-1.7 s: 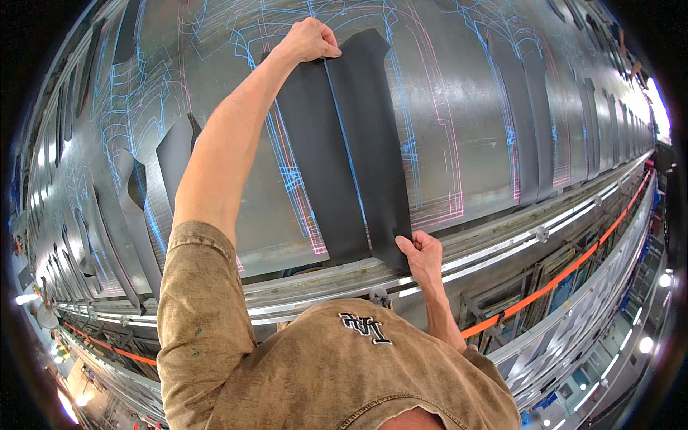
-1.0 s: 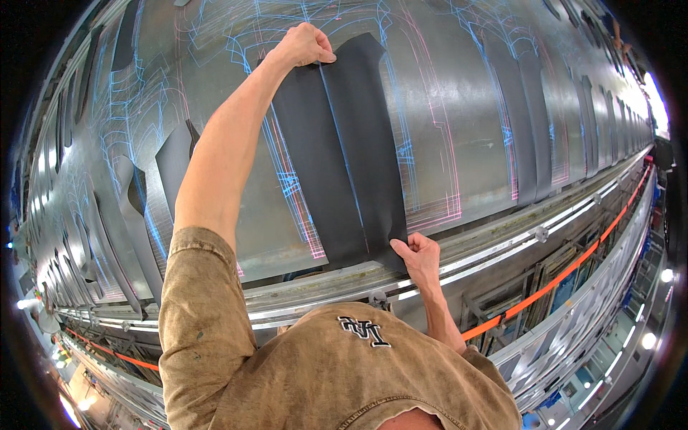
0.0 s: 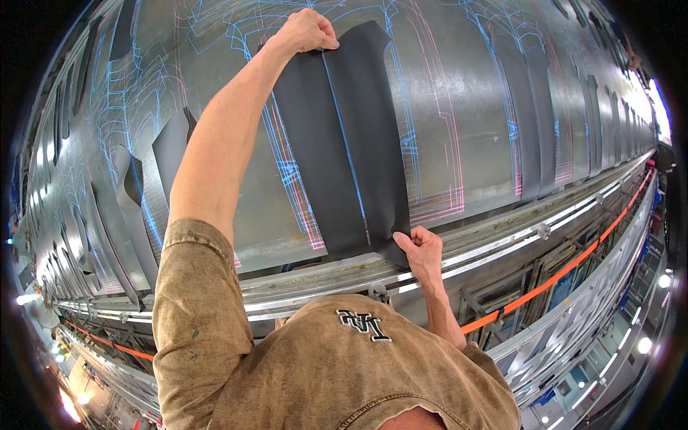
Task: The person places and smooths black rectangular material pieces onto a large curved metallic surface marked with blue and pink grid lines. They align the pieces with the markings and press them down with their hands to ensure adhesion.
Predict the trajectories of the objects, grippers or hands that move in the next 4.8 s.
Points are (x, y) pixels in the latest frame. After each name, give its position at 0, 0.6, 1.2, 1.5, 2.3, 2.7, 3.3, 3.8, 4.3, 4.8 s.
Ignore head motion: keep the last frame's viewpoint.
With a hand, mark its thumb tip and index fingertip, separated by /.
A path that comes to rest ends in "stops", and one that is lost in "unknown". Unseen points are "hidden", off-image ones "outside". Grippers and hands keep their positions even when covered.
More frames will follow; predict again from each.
black fabric panel: (371, 140) (376, 141) (375, 140) (371, 135) (375, 148) (370, 147) (392, 171) (374, 151) (369, 135) (370, 131)
left hand: (334, 47)/(329, 41) (360, 79)/(373, 49) (347, 70)/(358, 41) (382, 236)/(402, 206) (358, 278)/(370, 257) (347, 256)/(352, 233) (347, 232)/(344, 200) (347, 235)/(343, 203) (403, 202)/(395, 164) (413, 192)/(384, 152)
right hand: (397, 234)/(405, 245) (397, 233)/(410, 247) (395, 238)/(413, 239) (395, 237)/(415, 240) (404, 236)/(412, 234) (391, 227)/(403, 219) (398, 236)/(399, 238) (390, 230)/(397, 237) (390, 230)/(402, 238) (392, 233)/(407, 241)

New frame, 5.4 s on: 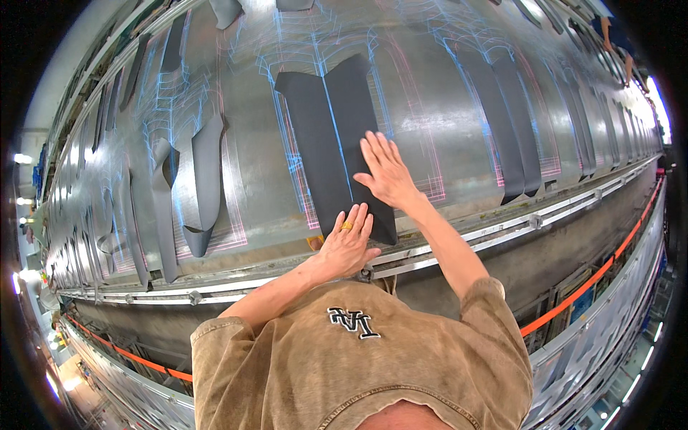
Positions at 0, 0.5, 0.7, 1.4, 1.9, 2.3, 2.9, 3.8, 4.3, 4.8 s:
black fabric panel: (208, 177) (208, 177) (208, 177) (208, 177) (224, 180) (250, 188) (257, 201) (255, 194) (237, 195) (181, 190)
black fabric panel: (163, 204) (163, 204) (163, 204) (163, 204) (163, 204) (163, 204) (176, 206) (158, 228) stops
left hand: (375, 250)/(368, 216) (366, 256)/(364, 246) (367, 248)/(364, 241) (282, 250)/(279, 245) (224, 237)/(220, 234) (251, 261)/(248, 253) (180, 265)/(170, 268) (208, 255)/(203, 248) (242, 246)/(243, 243) (210, 240)/(213, 233)
right hand: (360, 172)/(365, 142) (370, 247)/(364, 216) (377, 264)/(374, 237) (345, 248)/(349, 238) (247, 243)/(256, 243) (230, 160)/(245, 154) (177, 143)/(183, 148) (227, 142)/(219, 126) (197, 149)/(201, 141) (87, 191)/(85, 184)

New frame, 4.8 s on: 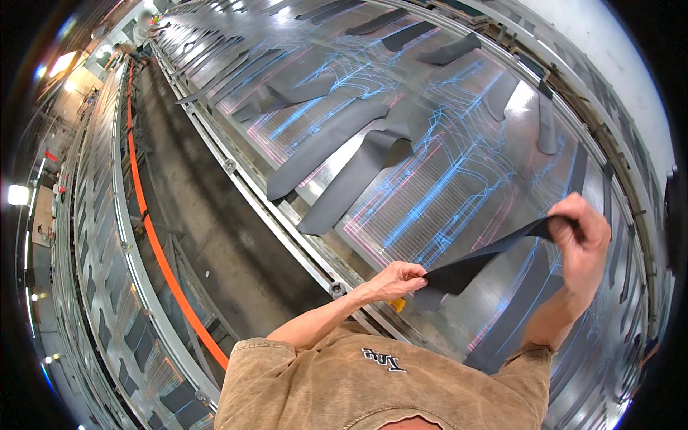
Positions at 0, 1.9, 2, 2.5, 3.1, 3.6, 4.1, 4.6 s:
black fabric panel: (484, 256) (425, 235) stops
left hand: (422, 283)/(425, 279) (366, 267)/(361, 273) stops
right hand: (549, 219)/(555, 214) (476, 180)/(480, 179) stops

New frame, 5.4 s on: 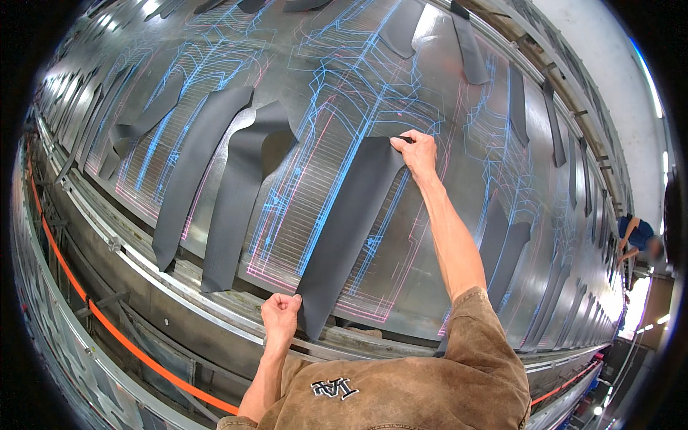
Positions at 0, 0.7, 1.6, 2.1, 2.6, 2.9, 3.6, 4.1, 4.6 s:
black fabric panel: (190, 169) (190, 169) (190, 169) (190, 169) (190, 169) (190, 169) (209, 167) (188, 166) (182, 175)
left hand: (297, 295)/(293, 305) (297, 296)/(293, 305) (297, 295)/(293, 304) (297, 293)/(291, 301) (297, 305)/(290, 300) (262, 298)/(260, 292) (178, 224)/(166, 215) (148, 217)/(148, 220) (146, 230)/(146, 228)
right hand: (393, 141)/(398, 140) (392, 140)/(398, 139) (353, 176)/(363, 145) (321, 329)/(304, 288) (325, 322)/(315, 310) (339, 323)/(330, 317) (278, 229)/(280, 230) (270, 188)/(271, 190) (282, 157)/(297, 155)

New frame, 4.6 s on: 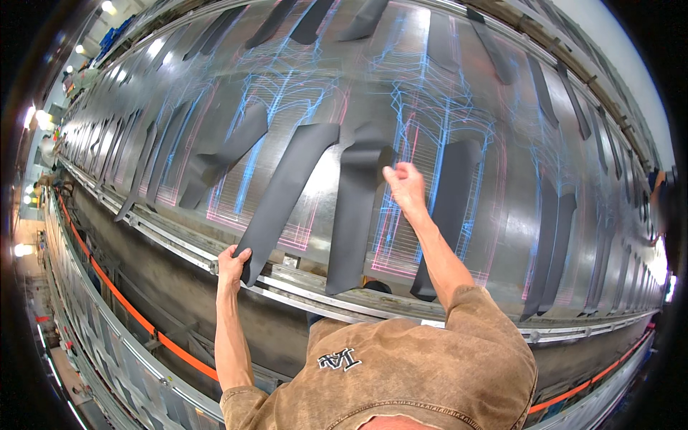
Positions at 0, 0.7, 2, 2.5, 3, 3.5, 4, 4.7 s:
black fabric panel: (283, 195) (320, 198) (315, 206) (311, 210) (266, 180) (268, 186) (258, 187) (285, 172)
black fabric panel: (225, 158) (225, 158) (223, 116) (207, 154) (208, 165) stops
left hand: (249, 249)/(247, 248) (231, 230)/(232, 227) (204, 88)/(201, 92) (185, 164)/(183, 170) (260, 227)/(264, 202) (261, 239)/(264, 239) (233, 217)/(240, 222) (248, 237)/(250, 241)
right hand: (387, 168)/(394, 166) (319, 162)/(338, 159) (323, 169)/(327, 168) (319, 170)/(322, 169) (268, 152)/(267, 152) (320, 126)/(322, 127) (275, 154)/(272, 169) (313, 112)/(321, 108)

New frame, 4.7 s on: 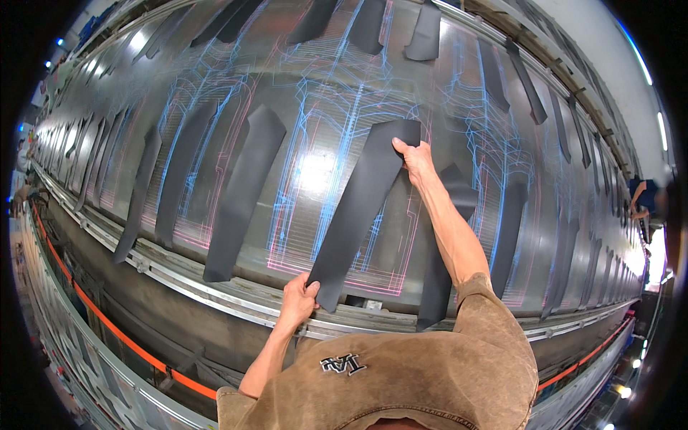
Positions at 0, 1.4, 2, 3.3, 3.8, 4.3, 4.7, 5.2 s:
left hand: (318, 283)/(319, 285) (314, 293)/(311, 294) stops
right hand: (392, 141)/(396, 135) (385, 129)/(390, 130) (385, 127)/(391, 129) (382, 133)/(389, 133) stops

